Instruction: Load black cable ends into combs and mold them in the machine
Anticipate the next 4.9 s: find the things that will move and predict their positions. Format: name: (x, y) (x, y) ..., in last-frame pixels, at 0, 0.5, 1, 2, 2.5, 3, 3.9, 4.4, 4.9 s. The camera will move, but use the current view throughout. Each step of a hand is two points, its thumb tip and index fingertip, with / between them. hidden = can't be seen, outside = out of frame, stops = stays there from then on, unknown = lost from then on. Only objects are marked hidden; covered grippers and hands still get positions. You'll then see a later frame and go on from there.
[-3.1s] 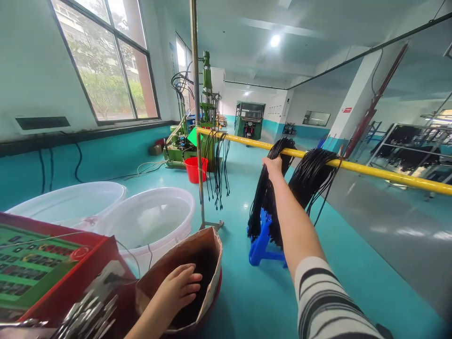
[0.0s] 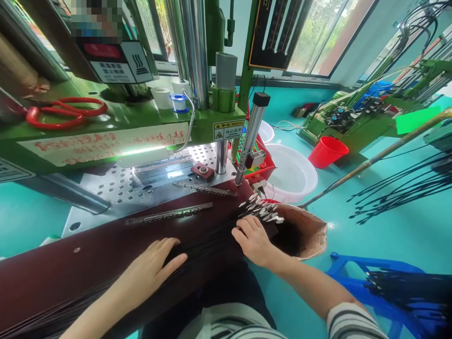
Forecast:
bundle of black cables with metal tips: (177, 268) (199, 260) (186, 237) (209, 243) (216, 242) (201, 246) (186, 258) (185, 264) (184, 263)
left hand: (183, 251)/(181, 242) (226, 227)/(221, 226) (213, 214)/(210, 215) (238, 212)/(234, 217) (246, 203)/(243, 205) (232, 233)/(229, 222) (227, 244)/(236, 234) (232, 245)/(238, 236) (234, 246)/(239, 237)
right hand: (238, 233)/(231, 231) (245, 246)/(236, 231) (236, 226)/(233, 204) (256, 215)/(244, 204) (240, 238)/(237, 222) (258, 221)/(251, 216) (266, 215)/(255, 219) (255, 221)/(252, 225) (245, 217)/(247, 217)

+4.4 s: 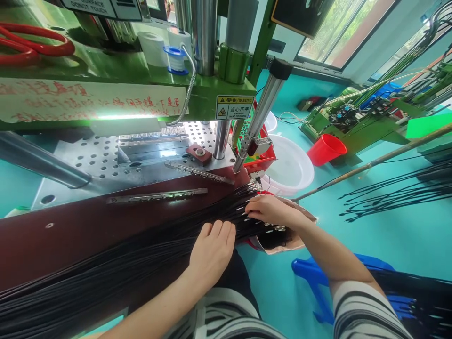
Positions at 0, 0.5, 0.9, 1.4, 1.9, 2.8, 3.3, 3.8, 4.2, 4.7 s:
left hand: (225, 234)/(232, 225) (227, 235)/(233, 226) (228, 238)/(234, 231) (227, 241)/(236, 228) (225, 238)/(233, 225) (227, 235)/(233, 220) (229, 235)/(234, 217) (226, 234)/(235, 216) (227, 236)/(234, 218) (225, 235)/(237, 220)
right hand: (251, 212)/(247, 215) (241, 207)/(243, 207) (251, 221)/(252, 227) (238, 221)/(237, 209) (237, 215)/(239, 211) (253, 210)/(251, 209) (247, 211)/(251, 210) (259, 205)/(259, 208) (246, 195)/(248, 198) (253, 197)/(251, 196)

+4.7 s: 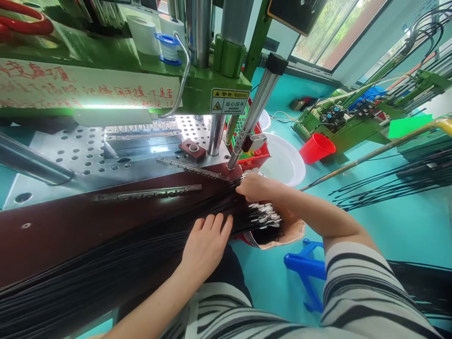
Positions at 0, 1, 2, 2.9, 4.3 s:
bundle of black cables with metal tips: (166, 240) (168, 241) (178, 232) (182, 230) (160, 239)
left hand: (220, 231)/(231, 216) (223, 215)/(221, 211) (228, 203)/(223, 206) (227, 205)/(229, 199) (221, 236)/(227, 227)
right hand: (248, 193)/(246, 192) (258, 186)/(256, 186) (247, 193)/(248, 200) (257, 187)/(255, 188) (251, 223)/(243, 220)

